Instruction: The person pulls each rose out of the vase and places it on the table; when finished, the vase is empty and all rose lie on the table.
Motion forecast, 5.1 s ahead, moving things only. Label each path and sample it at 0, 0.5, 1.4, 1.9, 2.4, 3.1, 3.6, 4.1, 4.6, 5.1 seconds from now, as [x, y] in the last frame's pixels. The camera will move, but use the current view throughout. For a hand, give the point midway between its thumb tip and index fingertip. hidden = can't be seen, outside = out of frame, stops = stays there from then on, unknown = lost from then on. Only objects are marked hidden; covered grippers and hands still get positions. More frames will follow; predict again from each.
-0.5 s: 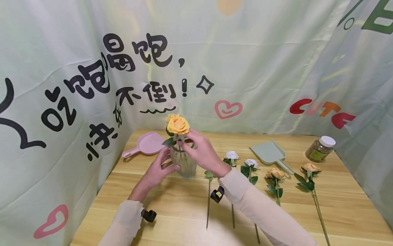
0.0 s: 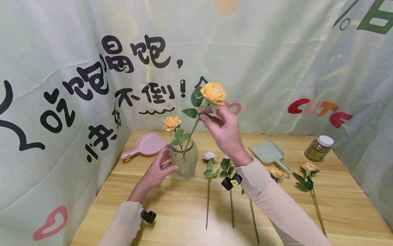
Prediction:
yellow-orange rose with dark leaves: [203, 109] [286, 90] [354, 167] [338, 179] [332, 183] [337, 183] stops
right hand: [205, 112] [287, 90] [357, 162] [346, 179] [343, 181] [346, 182] [350, 165] [281, 136] [218, 139] [197, 146]

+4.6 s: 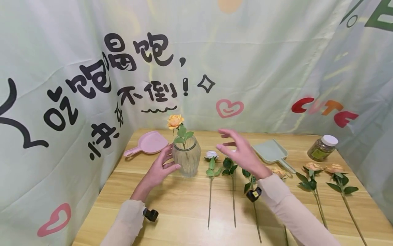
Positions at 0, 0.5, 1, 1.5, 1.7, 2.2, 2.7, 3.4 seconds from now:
yellow-orange rose with light leaves: [182, 136] [182, 136] [184, 136] [162, 116] [137, 106] [136, 143] [159, 178] [161, 177]
right hand: [220, 138] [199, 145] [196, 149] stops

